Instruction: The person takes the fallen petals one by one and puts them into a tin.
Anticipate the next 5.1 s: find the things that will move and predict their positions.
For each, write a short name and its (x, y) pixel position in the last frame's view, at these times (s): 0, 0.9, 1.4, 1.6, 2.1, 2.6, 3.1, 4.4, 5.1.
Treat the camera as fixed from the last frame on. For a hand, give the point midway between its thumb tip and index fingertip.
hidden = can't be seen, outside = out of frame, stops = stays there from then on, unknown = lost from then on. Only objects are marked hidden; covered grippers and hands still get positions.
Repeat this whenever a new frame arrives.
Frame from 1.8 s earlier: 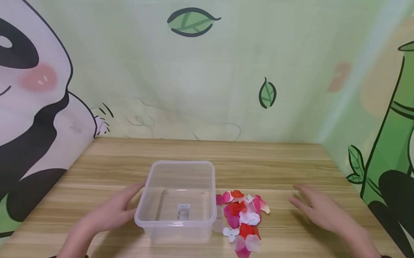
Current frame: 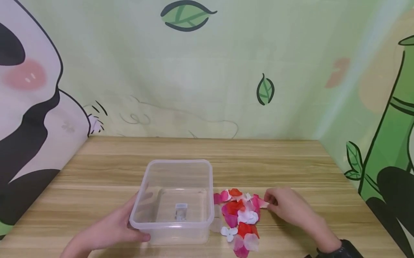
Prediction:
pink and cream petal: (262, 203) (261, 186) (241, 184) (232, 184) (209, 190) (195, 215) stops
right hand: (258, 200) (260, 184) (242, 183) (234, 184) (213, 190) (208, 192) (226, 181) (241, 200) (244, 193)

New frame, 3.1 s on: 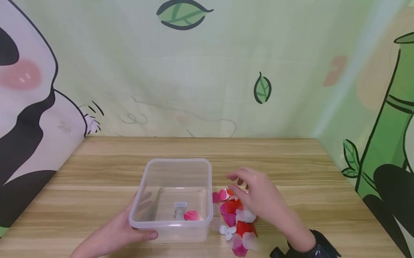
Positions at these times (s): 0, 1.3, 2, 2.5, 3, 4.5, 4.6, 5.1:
thin translucent pale petal: hidden hidden hidden (243, 193) (238, 182) (199, 209) stops
right hand: (224, 180) (240, 199) (242, 192) (242, 186) (236, 179) (204, 194) (206, 193) (218, 192)

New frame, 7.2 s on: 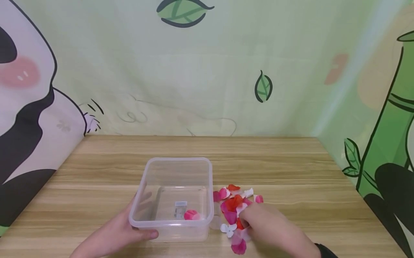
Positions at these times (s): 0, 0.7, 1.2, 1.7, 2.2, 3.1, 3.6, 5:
pale pink petal: (246, 234) (242, 211) (229, 194) (216, 193) (203, 197) hidden hidden hidden
right hand: (242, 222) (237, 203) (228, 190) (216, 190) (205, 194) (210, 189) (223, 205) (233, 229)

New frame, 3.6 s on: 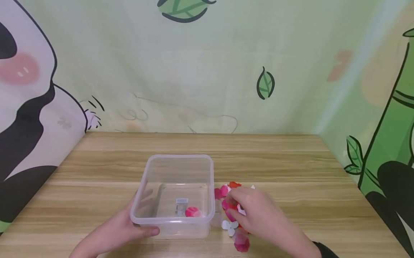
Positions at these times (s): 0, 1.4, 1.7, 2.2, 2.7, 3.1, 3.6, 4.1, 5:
translucent pale pink petal: (241, 237) (239, 234) (240, 228) (237, 215) (231, 197) (220, 193) (204, 197) hidden hidden
right hand: (225, 203) (234, 226) (235, 222) (235, 209) (228, 194) (218, 189) (205, 193) (205, 191) (233, 214)

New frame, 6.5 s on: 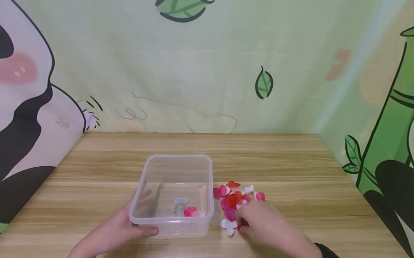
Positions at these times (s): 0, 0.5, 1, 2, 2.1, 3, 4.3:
magenta petal: (241, 227) (237, 209) (223, 191) (200, 217) stops
right hand: (235, 223) (231, 205) (221, 189) (200, 195) (201, 194) (232, 201) (237, 214)

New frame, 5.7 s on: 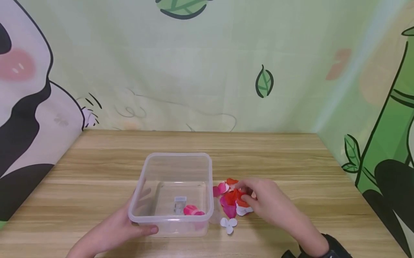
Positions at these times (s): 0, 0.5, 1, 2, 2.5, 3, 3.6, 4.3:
red petal: (241, 199) (237, 195) (236, 194) (225, 185) (207, 191) (192, 228) stops
second red petal: (243, 202) (237, 199) (233, 201) (238, 224) stops
right hand: (235, 189) (234, 188) (235, 187) (225, 183) (208, 190) (203, 193) (218, 193) (232, 215)

